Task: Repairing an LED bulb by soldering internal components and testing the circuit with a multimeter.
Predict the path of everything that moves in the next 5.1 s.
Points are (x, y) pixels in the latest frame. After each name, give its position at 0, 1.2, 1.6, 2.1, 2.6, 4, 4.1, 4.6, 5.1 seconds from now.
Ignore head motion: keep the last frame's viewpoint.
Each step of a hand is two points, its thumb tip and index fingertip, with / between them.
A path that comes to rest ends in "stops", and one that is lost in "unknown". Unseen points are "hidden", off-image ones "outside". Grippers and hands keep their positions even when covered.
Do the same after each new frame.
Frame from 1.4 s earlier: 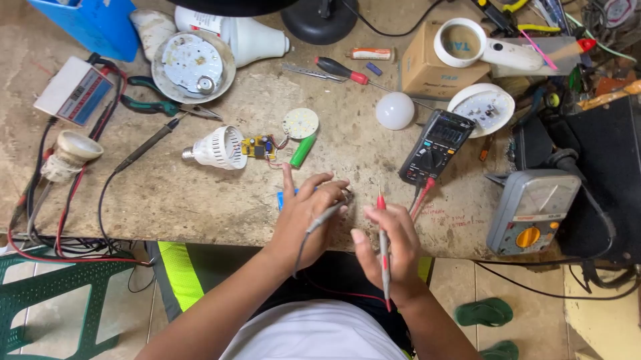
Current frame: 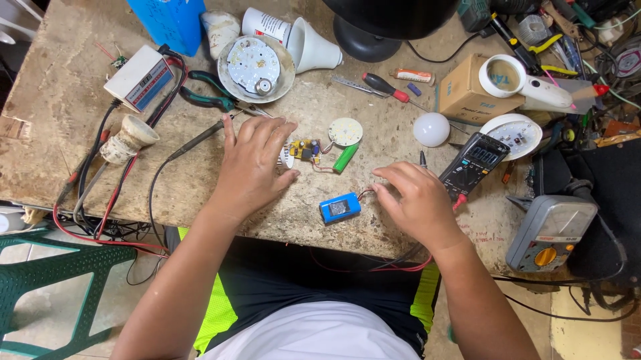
white vented bulb housing: (284, 155) (303, 135) (324, 131) (343, 146) (348, 141) (339, 153) stops
small yellow driver circuit board: (306, 150) (333, 133) (357, 129) (349, 138) (362, 129) (334, 149) stops
green cylindrical battery: (346, 157) (354, 145) (378, 135) hidden hidden hidden hidden hidden hidden
round LED plate with metal back: (346, 131) hidden (388, 109) hidden hidden hidden hidden hidden hidden
left hand: (292, 174)/(295, 127) (311, 167)/(299, 112) (318, 158)/(315, 106) (334, 163)/(342, 121) (354, 173)/(342, 117) (353, 179)/(327, 129) (354, 179)/(327, 128) stops
right hand: (378, 185)/(373, 175) (339, 148)/(339, 113) (365, 134)/(369, 113) (363, 144)/(362, 126) (373, 136)/(376, 116) (349, 153)/(347, 143) (350, 151)/(348, 141) stops

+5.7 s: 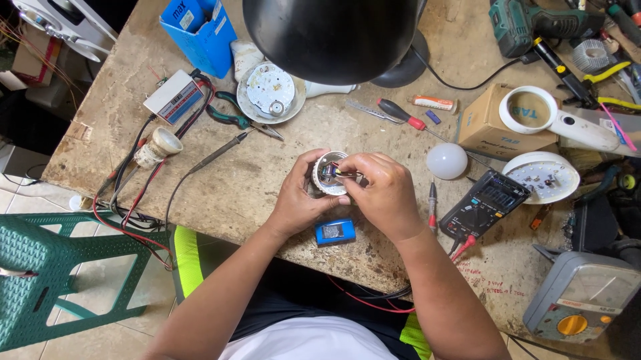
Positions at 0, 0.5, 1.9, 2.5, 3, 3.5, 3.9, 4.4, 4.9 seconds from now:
white vented bulb housing: (330, 174) (326, 176) (305, 179) (300, 181) (292, 181) (308, 181) (309, 179) (304, 178) (301, 179)
small yellow driver circuit board: (332, 171) (327, 173) (312, 174) (304, 179) (300, 179) (318, 178) (313, 175) (302, 174) (302, 177)
round LED plate with metal back: hidden hidden (337, 192) (342, 194) (332, 196) (337, 201) (341, 205) (331, 202) hidden
left hand: (348, 203)/(324, 150) (348, 204)/(325, 152) (317, 201)/(308, 154) (315, 201)/(292, 162) (311, 195)/(279, 168) (328, 203)/(297, 161) (328, 206)/(300, 156) (323, 206)/(297, 153) (321, 207)/(296, 155)
right hand: (345, 176)/(341, 170) (339, 180)/(335, 177) (318, 189)/(320, 179) (318, 190)/(317, 182) (311, 193)/(318, 187) (324, 188)/(330, 170) (326, 181)/(317, 167) (315, 176)/(311, 173) (316, 188)/(314, 176)

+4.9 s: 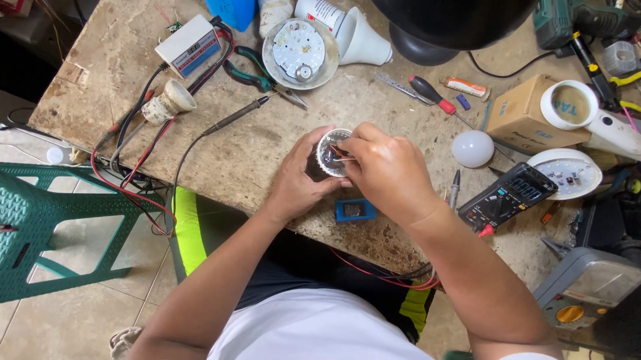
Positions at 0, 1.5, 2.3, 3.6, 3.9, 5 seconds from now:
round LED plate with metal back: hidden hidden hidden hidden (355, 144) (366, 124)
left hand: (351, 184)/(331, 127) (352, 187)/(332, 128) (349, 181)/(323, 127) (342, 175)/(326, 138) (337, 171)/(321, 137) (335, 182)/(330, 148)
right hand: (349, 164)/(347, 152) (355, 154)/(346, 152) (350, 149)/(342, 140) (346, 154)/(338, 147) (340, 160)/(329, 131) (374, 148)/(396, 104)

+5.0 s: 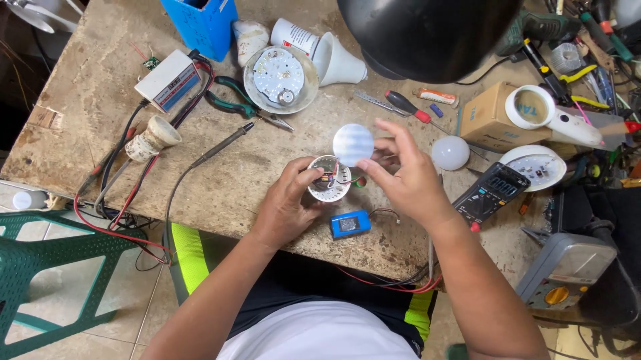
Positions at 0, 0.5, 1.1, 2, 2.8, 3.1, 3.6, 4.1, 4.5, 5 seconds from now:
white vented bulb housing: (329, 179) (327, 186) (326, 178) (327, 186) (329, 194) stops
small yellow driver circuit board: (327, 177) (325, 183) (325, 177) (327, 183) (332, 190) stops
green cylindrical battery: (361, 181) (356, 190) (368, 204) (368, 201) (348, 210) (345, 200) (343, 202) (337, 197) (327, 197) (328, 197)
round LED plate with metal back: (354, 144) (350, 157) (349, 149) (352, 154) (357, 163) stops
left hand: (329, 201)/(321, 170) (335, 208)/(323, 176) (331, 200)/(319, 169) (332, 207)/(325, 174) (332, 211)/(330, 184) stops
right hand: (363, 166)/(379, 123) (358, 196)/(357, 168) (367, 192)/(357, 181) (355, 191)/(349, 179) (354, 207)/(348, 186) (357, 194)/(359, 178) (356, 202)/(367, 189) (343, 208)/(345, 192) (333, 209)/(330, 200) (329, 205)/(334, 196)

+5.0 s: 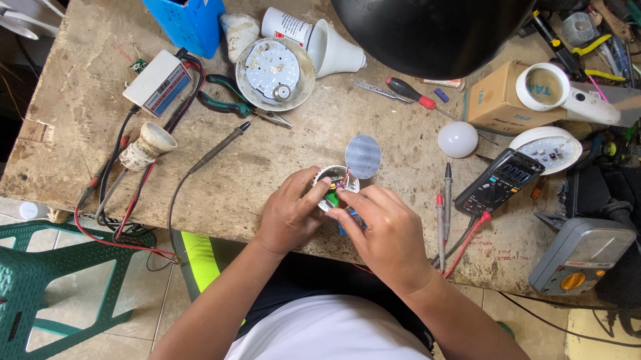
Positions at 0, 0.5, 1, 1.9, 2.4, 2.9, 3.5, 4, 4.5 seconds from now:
green cylindrical battery: (332, 198) (332, 200) (335, 195) (337, 196) (335, 196) (336, 186) (339, 206) (336, 198) (338, 204)
round LED plate with metal back: (363, 157) (367, 160) (362, 152) (365, 158) (364, 155) (356, 152) (373, 171) (367, 163) (369, 170)
left hand: (331, 204)/(330, 180) (330, 202)/(337, 184) (322, 197)/(329, 177) (330, 202)/(333, 178) (334, 205)/(331, 177) (333, 203)/(326, 171) (336, 211)/(340, 190) (332, 207)/(336, 181) (334, 208)/(322, 176)
right hand: (333, 206)/(337, 196) (339, 207)/(336, 204) (335, 215)/(353, 184) (341, 205)/(344, 196) (346, 206)/(342, 196) (351, 184)/(345, 184) (346, 229)/(348, 206) (344, 202)/(345, 199) (376, 197)/(378, 170)

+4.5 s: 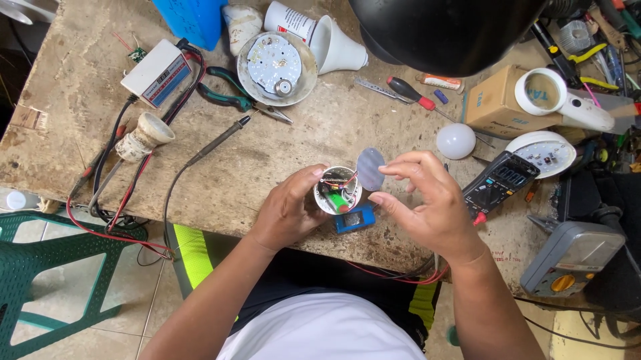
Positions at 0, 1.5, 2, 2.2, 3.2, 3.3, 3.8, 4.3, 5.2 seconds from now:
white vented bulb housing: (338, 190) (328, 200) (333, 202) (333, 202) (336, 199) (336, 199) (336, 192) (331, 187) (335, 195)
small yellow driver circuit board: (337, 185) (331, 201) (335, 199) (334, 198) (337, 194) (337, 194) (348, 193) (362, 193) (363, 201)
green cylindrical battery: (338, 202) (330, 216) (334, 215) (334, 215) (339, 210) (339, 210) (337, 198) (327, 193) (329, 197)
round LED plate with metal back: (371, 169) (374, 191) (375, 189) (377, 187) hidden hidden hidden hidden (350, 228)
left hand: (332, 206)/(323, 173) (338, 211)/(311, 193) (332, 207)/(315, 190) (330, 207)/(314, 189) (333, 208)/(331, 182) (334, 208)/(333, 181) (326, 200)/(324, 173) (323, 200)/(318, 178) (335, 207)/(328, 174)
right hand: (376, 196)/(379, 169) (370, 220)/(399, 175) (389, 213)/(411, 179) (382, 209)/(401, 174) (345, 193)/(348, 189) (345, 194)/(348, 188) (360, 191)/(359, 192) (385, 200)/(376, 184) (367, 225)/(363, 206)

